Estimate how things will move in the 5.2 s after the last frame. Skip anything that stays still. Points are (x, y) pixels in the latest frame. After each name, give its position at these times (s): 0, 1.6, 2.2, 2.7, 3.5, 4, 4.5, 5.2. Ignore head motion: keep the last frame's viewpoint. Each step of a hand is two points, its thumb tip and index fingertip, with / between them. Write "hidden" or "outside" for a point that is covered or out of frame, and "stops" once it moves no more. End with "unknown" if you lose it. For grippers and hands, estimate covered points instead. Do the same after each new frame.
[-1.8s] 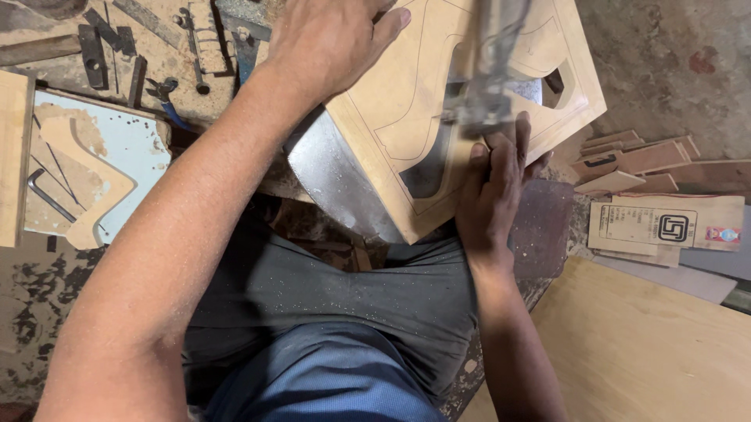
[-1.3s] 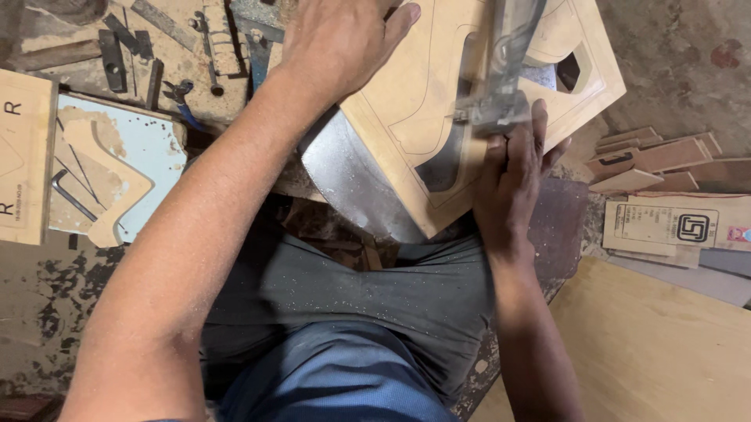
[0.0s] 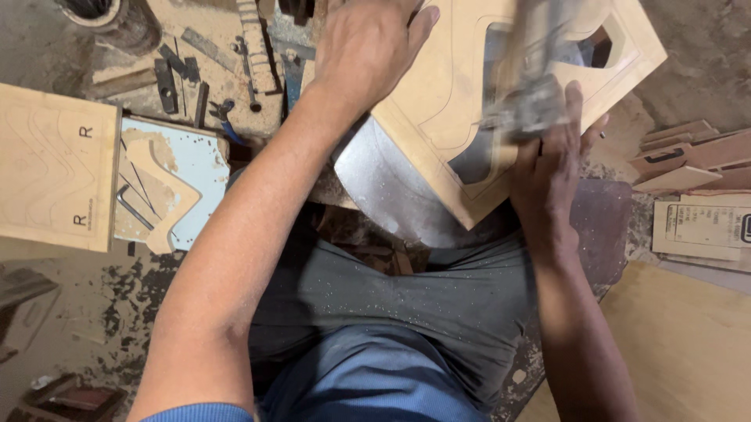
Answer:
plywood board with V-shaped cutout: (507, 42) (506, 53) (494, 34) (497, 13) outside outside outside outside
right hand: (535, 132)/(539, 100) (519, 163)/(522, 148) (520, 150)/(536, 129) (535, 141)/(549, 128) (564, 85)/(580, 67) (542, 96)/(568, 62) (563, 59)/(566, 39) (554, 44)/(556, 31)

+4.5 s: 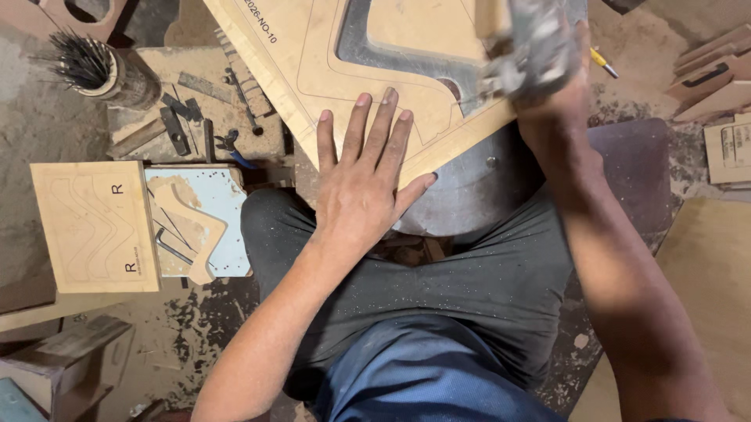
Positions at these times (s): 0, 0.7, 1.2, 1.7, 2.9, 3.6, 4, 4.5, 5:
plywood board with V-shaped cutout: (367, 39) (338, 45) (338, 51) (324, 45) (276, 110) (280, 116) stops
left hand: (431, 179)/(402, 112) (428, 173)/(392, 112) (431, 171)/(397, 112) (430, 162)/(396, 106) (178, 155)/(172, 129) (187, 169)/(185, 148) stops
right hand: (514, 45)/(509, 22) (498, 33)/(494, 18) (497, 26)/(500, 10) (487, 19)/outside (422, 85)/(423, 65) (419, 70)/(415, 50) (423, 78)/(411, 42) (423, 71)/(413, 51) (428, 67)/(420, 34)

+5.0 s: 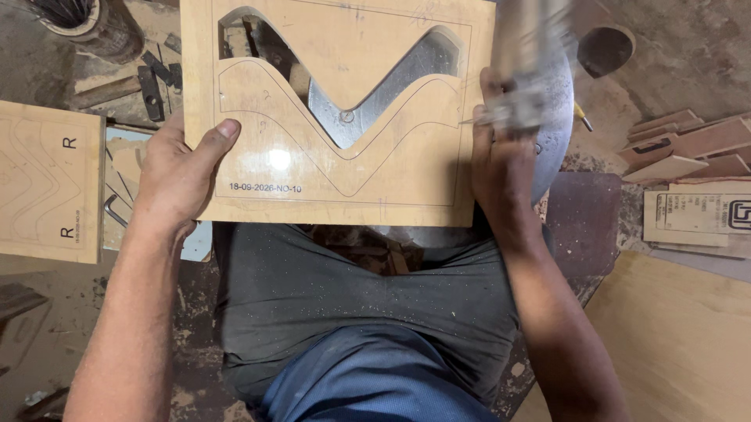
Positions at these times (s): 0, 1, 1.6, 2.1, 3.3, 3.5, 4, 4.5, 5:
plywood board with V-shaped cutout: (343, 113) (346, 134) (436, 193) (497, 213) (492, 207) (493, 204) (479, 205) (486, 202) (484, 198)
left hand: (231, 126)/(228, 105) (247, 41)/(219, 12) (332, 196)/(331, 196) (428, 276)/(436, 275) (426, 267)/(431, 260) (430, 267)/(434, 259) (418, 266)/(421, 260) (421, 258)/(426, 257) (411, 247)/(417, 247)
right hand: (481, 118)/(485, 88) (480, 106)/(479, 91) (513, 74)/(574, 17) (530, 70)/(555, 32) (572, 44)/(552, 28) (544, 58)/(539, 37) (536, 63)/(530, 38) (568, 66)/(553, 42) (560, 83)/(544, 74)

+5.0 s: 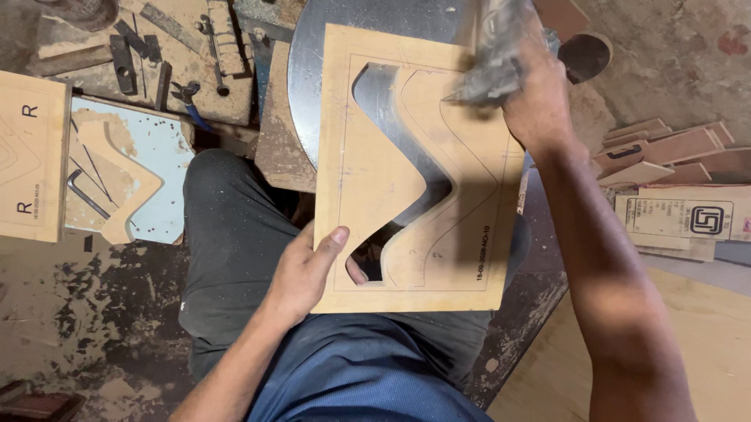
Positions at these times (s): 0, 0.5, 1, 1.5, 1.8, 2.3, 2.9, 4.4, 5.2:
plywood board with V-shaped cutout: (422, 181) (415, 179) (401, 170) (378, 163) (375, 158) (371, 149) (375, 138) (369, 122) (364, 120)
left hand: (342, 229)/(353, 229) (331, 214)/(342, 215) (308, 190)/(316, 196) (284, 161)/(247, 138) (275, 147)/(243, 128) (274, 123)/(248, 111) (285, 102)/(256, 99) (274, 58)/(255, 50) (275, 48)/(251, 44)
right hand: (506, 64)/(491, 53) (508, 71)/(494, 58) (514, 72)/(496, 54) (488, 92)/(481, 92) (489, 90)/(474, 80) (492, 94)/(490, 91) (493, 102)/(488, 82) (500, 101)/(517, 66) (486, 106)/(495, 73)

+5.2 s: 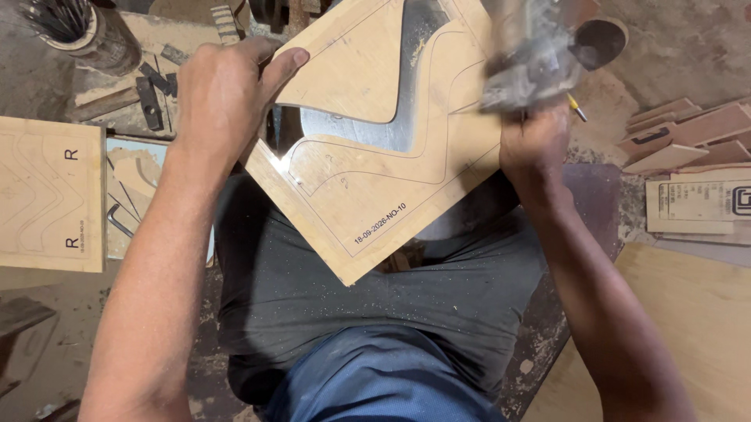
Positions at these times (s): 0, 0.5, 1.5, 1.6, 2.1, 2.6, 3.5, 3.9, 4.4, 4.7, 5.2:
plywood board with V-shaped cutout: (390, 120) (389, 115) (375, 111) (372, 108) (376, 112) (377, 96) (378, 95) (375, 95) (381, 100) (379, 99) (370, 97)
left hand: (305, 54)/(278, 53) (301, 49)/(272, 53) (276, 57)/(253, 46) (272, 56)/(252, 40) (345, 167)/(324, 123) (393, 240)/(387, 206) (395, 244)/(387, 210) (395, 242)/(386, 207) (393, 243)/(386, 209) (395, 244)/(387, 209) (388, 242)/(380, 209)
right hand: (507, 99)/(515, 66) (510, 99)/(515, 65) (479, 87)/(488, 51) (483, 87)/(487, 63) (492, 91)/(492, 65) (544, 41)/(528, 20) (537, 38)/(520, 19) (486, 71)/(500, 21) (487, 67)/(508, 24) (502, 48)/(515, 15) (484, 47)/(500, 12)

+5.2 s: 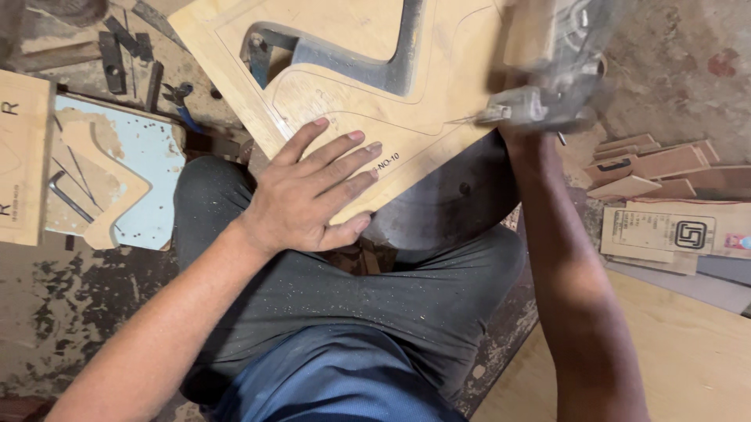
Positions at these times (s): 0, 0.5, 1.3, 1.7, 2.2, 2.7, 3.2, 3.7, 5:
plywood board with V-shaped cutout: (390, 60) (373, 56) (365, 53) (353, 66) (345, 68) (319, 98) (306, 119) (297, 115) (304, 115)
left hand: (373, 213)/(373, 177) (384, 223)/(387, 157) (341, 113)/(321, 56) (236, 26)/(265, 54) (225, 56)/(253, 73) (211, 119)/(245, 121) (211, 164)/(239, 145) (211, 178)/(236, 153) (225, 186)/(257, 168)
right hand: (514, 43)/(539, 12) (531, 30)/(529, 18) (421, 156)/(464, 111) (429, 154)/(460, 114) (400, 185)/(431, 152) (407, 174)/(421, 147) (411, 163)/(421, 137) (413, 142)/(416, 119) (426, 135)/(430, 122)

